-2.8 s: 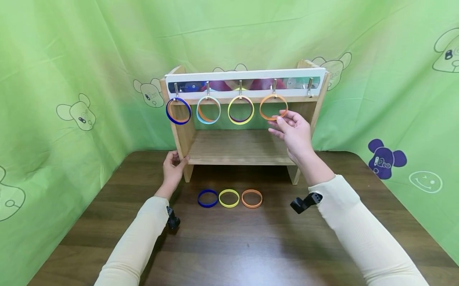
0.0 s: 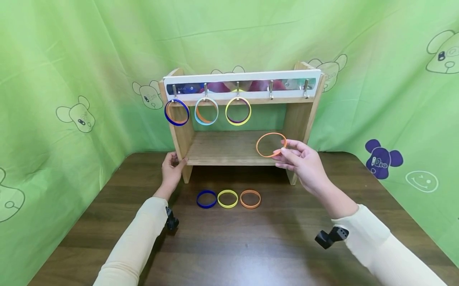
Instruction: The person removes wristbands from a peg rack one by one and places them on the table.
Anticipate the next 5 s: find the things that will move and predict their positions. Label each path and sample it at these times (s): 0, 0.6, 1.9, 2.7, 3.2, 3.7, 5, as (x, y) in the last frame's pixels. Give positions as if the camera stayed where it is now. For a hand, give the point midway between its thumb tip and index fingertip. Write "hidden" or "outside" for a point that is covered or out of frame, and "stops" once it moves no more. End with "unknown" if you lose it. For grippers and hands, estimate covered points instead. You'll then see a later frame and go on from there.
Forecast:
orange wristband: (271, 145) (275, 157) (276, 184) (273, 194) (273, 197) stops
right hand: (292, 147) (295, 157) (297, 183) (295, 193) (294, 196) stops

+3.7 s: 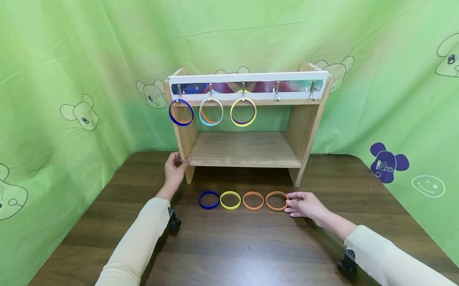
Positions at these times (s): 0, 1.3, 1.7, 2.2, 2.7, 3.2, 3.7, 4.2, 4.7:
right hand: (298, 200) (298, 201) (300, 200) (298, 187) (289, 170) (277, 149) (269, 131) (265, 122) (264, 119)

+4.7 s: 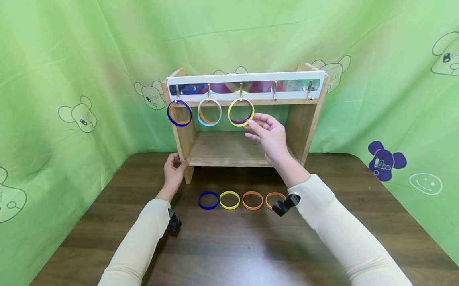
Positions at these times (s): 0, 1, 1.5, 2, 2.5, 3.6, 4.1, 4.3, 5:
yellow wristband: (241, 112) (241, 111) (235, 117) (234, 146) (245, 156) (283, 176) (293, 186) (296, 191) (300, 201)
right hand: (262, 119) (262, 115) (258, 119) (256, 144) (268, 155) (305, 174) (313, 185) (317, 190) (321, 202)

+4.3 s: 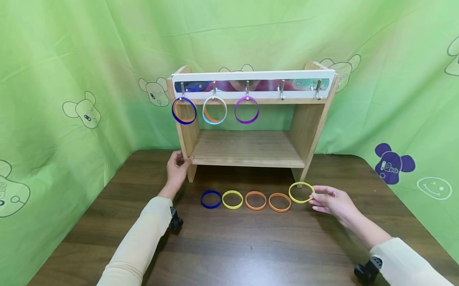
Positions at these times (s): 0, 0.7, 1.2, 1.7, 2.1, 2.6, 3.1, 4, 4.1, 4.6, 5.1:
yellow wristband: (301, 192) (307, 203) (308, 204) (308, 206) stops
right hand: (322, 192) (326, 204) (325, 205) (327, 206) (327, 205) (317, 194) (299, 175) (273, 132) (272, 130) (265, 122) (264, 120)

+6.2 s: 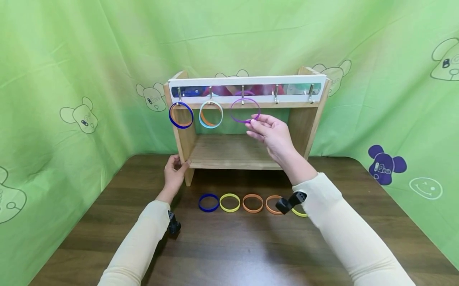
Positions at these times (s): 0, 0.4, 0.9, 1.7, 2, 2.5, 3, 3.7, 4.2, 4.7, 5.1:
purple wristband: (245, 111) (244, 114) (242, 132) (235, 168) (235, 175) (228, 192) (218, 207) (207, 222) (205, 225) stops
right hand: (263, 120) (262, 123) (261, 138) (257, 169) (257, 176) (249, 190) (241, 204) (229, 216) (226, 218) stops

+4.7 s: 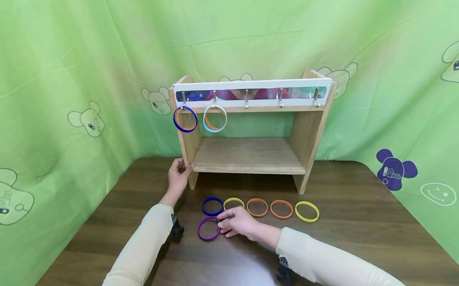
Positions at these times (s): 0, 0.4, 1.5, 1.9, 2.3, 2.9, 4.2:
right hand: (229, 222) (229, 223) (233, 193) (235, 164) (234, 144) (235, 130) (234, 126)

